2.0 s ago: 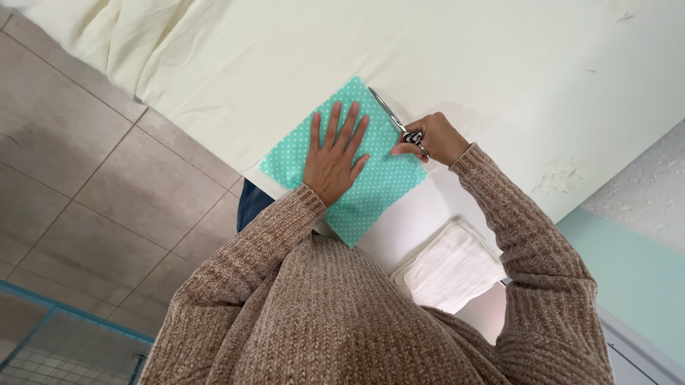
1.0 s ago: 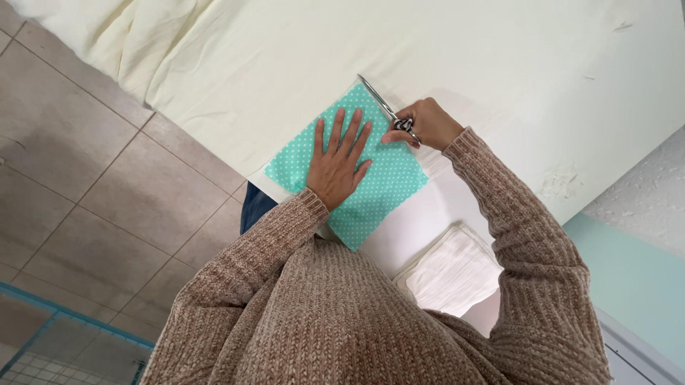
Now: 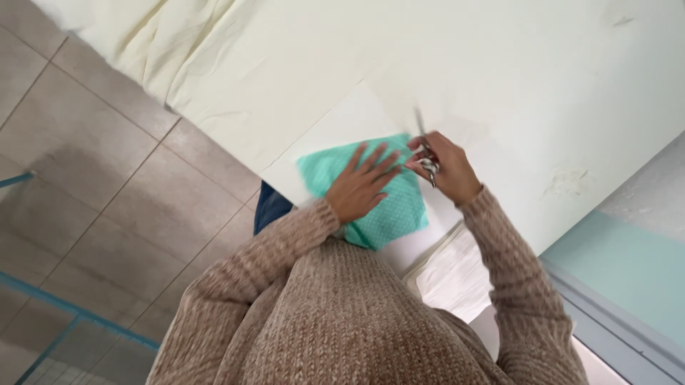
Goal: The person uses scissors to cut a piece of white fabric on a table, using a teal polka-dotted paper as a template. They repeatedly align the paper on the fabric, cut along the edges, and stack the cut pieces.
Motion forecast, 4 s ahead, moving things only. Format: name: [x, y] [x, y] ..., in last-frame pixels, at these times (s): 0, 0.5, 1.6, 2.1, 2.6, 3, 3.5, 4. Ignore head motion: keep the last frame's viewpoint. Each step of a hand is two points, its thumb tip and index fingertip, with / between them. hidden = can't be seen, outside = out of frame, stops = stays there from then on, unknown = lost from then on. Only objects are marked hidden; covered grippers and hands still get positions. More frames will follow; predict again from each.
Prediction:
metal scissors: [425, 150] [384, 190] [348, 200] [313, 134] [367, 272] [314, 277] [309, 263] [318, 257]
teal polka-dotted square template: [369, 187] [358, 172] [346, 167] [313, 160] [331, 192] [323, 160] [329, 153] [334, 150]
left hand: [387, 194]/[401, 167] [238, 141]/[248, 123] [291, 169]/[300, 148] [285, 192]/[304, 193] [304, 239]/[327, 229] [324, 207]/[340, 184] [327, 221]/[348, 207] [331, 220]/[352, 206]
right hand: [407, 165]/[414, 143] [364, 199]/[383, 177] [325, 202]/[351, 190] [303, 149]/[314, 127] [345, 277]/[356, 259] [297, 280]/[307, 270] [291, 263]/[296, 261] [301, 255]/[305, 259]

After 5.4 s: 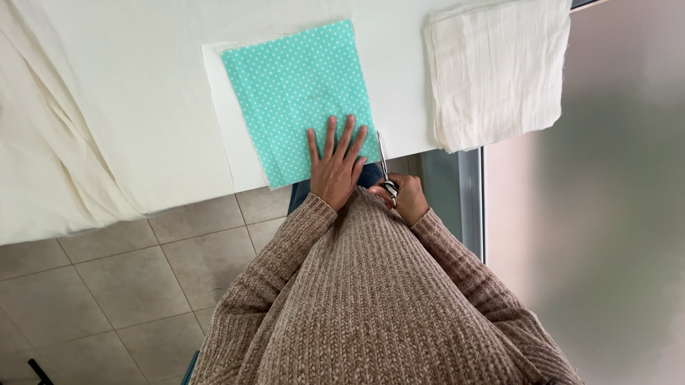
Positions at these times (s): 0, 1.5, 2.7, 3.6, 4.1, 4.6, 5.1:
metal scissors: [386, 176] [400, 104] outside stops
teal polka-dotted square template: [304, 103] [324, 110] [352, 135] [476, 176] [458, 133] [467, 170] [501, 183]
cut white fabric square: hidden hidden hidden hidden hidden [485, 136] [496, 165]
left hand: [365, 153]/[367, 126] [367, 156]/[367, 125] [316, 99]/[305, 91] [415, 157]/[412, 148] [408, 99]/[396, 89] [436, 165]/[442, 160] [408, 184]/[412, 174]
right hand: [370, 191]/[377, 191] [407, 110]/[406, 104] [397, 59]/[398, 11] [551, 131]/[559, 122] [508, 85]/[522, 72] [518, 124]/[514, 108] [577, 188]/[586, 169]

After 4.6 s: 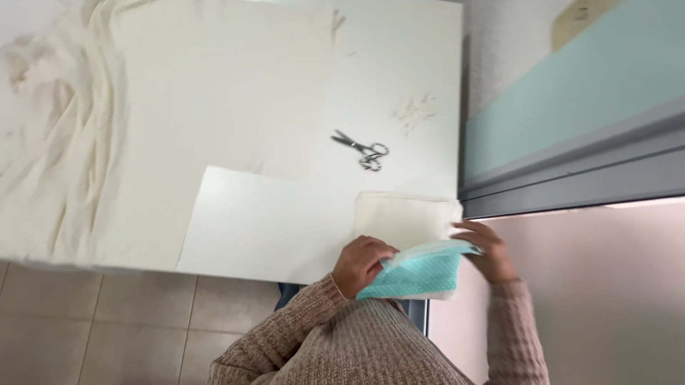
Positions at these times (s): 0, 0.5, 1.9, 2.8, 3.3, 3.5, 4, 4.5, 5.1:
teal polka-dotted square template: [415, 274] [436, 279] [420, 241] [420, 236] [430, 227] [427, 246] [293, 193] [224, 204] [235, 206]
cut white fabric square: [428, 248] [432, 263] hidden hidden [472, 213] stops
left hand: [391, 257]/[395, 255] [367, 264]/[371, 256] [371, 275]/[365, 272] [374, 278]/[370, 275] [383, 259]/[387, 272] [405, 237]/[396, 244] [234, 170]/[239, 182] [191, 179]/[181, 163] [213, 190]/[210, 188]
right hand: [455, 251]/[450, 236] [493, 298]/[495, 281] [467, 282]/[482, 259] [398, 290]/[400, 280] [421, 268]/[425, 268] [394, 294]/[396, 291] [408, 235]/[413, 218] [351, 199]/[360, 173] [360, 213]/[374, 185]

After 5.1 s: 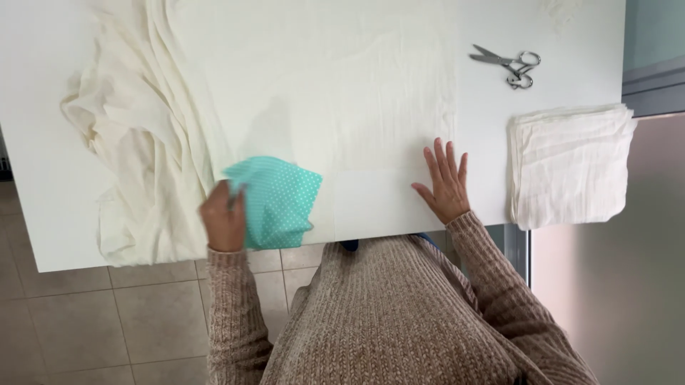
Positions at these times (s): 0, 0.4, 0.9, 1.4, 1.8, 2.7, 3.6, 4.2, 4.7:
teal polka-dotted square template: [274, 200] [375, 230] [358, 132] [368, 126] [370, 126] [380, 128] [379, 127] [382, 126] [389, 141]
left hand: [247, 188]/[244, 186] [353, 234]/[360, 222] [302, 112]/[307, 119] [319, 139]/[313, 121] [324, 142]/[315, 121] [330, 167]/[316, 129] [330, 159]/[314, 125] [322, 103]/[324, 89] [403, 172]/[397, 136]
right hand: [408, 183]/[421, 147] [406, 205]/[402, 199] [410, 112]/[411, 103] [416, 119]/[431, 82] [418, 115]/[436, 80] [430, 168]/[452, 133] [412, 152]/[415, 137] [366, 133]/[385, 98] [376, 125]/[385, 97]

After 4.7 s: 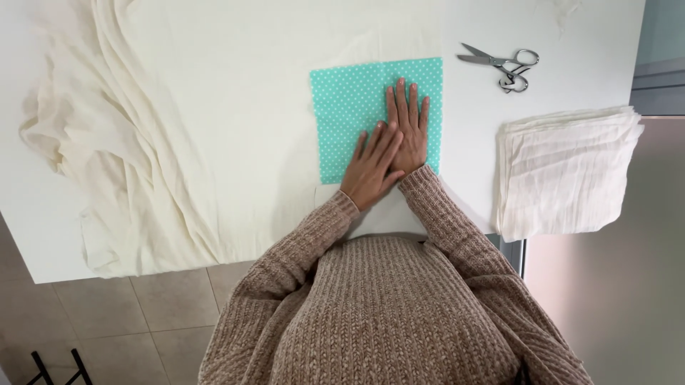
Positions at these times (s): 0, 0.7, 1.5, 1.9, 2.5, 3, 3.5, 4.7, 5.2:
metal scissors: [501, 64] [501, 64] [501, 64] [493, 95] [486, 95] [356, 236] [349, 228] [348, 214] [349, 202]
left hand: [404, 166]/[397, 129] [355, 129]/[346, 98] [362, 122]/[350, 90] [417, 149]/[421, 118] [403, 233]/[419, 221] [316, 215]/[325, 197] [326, 219]/[327, 196] stops
right hand: [377, 117]/[387, 87] [312, 141]/[322, 97] [498, 85]/[516, 55] [495, 96]/[504, 89] [476, 106]/[483, 100] [351, 251]/[352, 229] [335, 231]/[339, 237] [333, 213]/[337, 225] [334, 201]/[338, 214]

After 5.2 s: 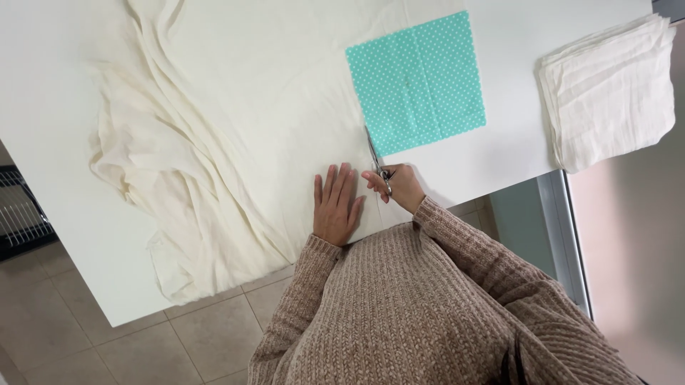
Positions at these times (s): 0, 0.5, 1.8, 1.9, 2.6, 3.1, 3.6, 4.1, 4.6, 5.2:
metal scissors: [380, 168] [381, 158] [376, 130] [376, 128] [371, 104] [369, 96] [368, 87] [436, 106] [443, 120] [459, 76]
teal polka-dotted square template: [417, 84] [417, 84] [417, 84] [417, 84] [417, 84] [417, 84] [417, 84] [413, 86] [419, 86] [352, 145]
large white fabric sheet: [262, 128] [262, 128] [262, 128] [262, 128] [262, 128] [262, 128] [262, 128] [254, 109] [259, 106] [210, 173]
left hand: [364, 195]/[355, 170] [361, 196]/[351, 171] [359, 199]/[350, 172] [359, 199]/[350, 173] [360, 199]/[350, 173] [359, 200]/[350, 174] [359, 199]/[350, 174] [272, 179]/[254, 158] [271, 190]/[249, 170] [370, 148]/[355, 119]
right hand: [366, 175]/[373, 188] [367, 166]/[375, 180] [361, 136]/[366, 151] [360, 133]/[366, 149] [355, 112]/[361, 130] [352, 103]/[360, 120] [351, 93]/[359, 111] [423, 118]/[440, 101] [424, 133]/[442, 109] [454, 92]/[452, 71]

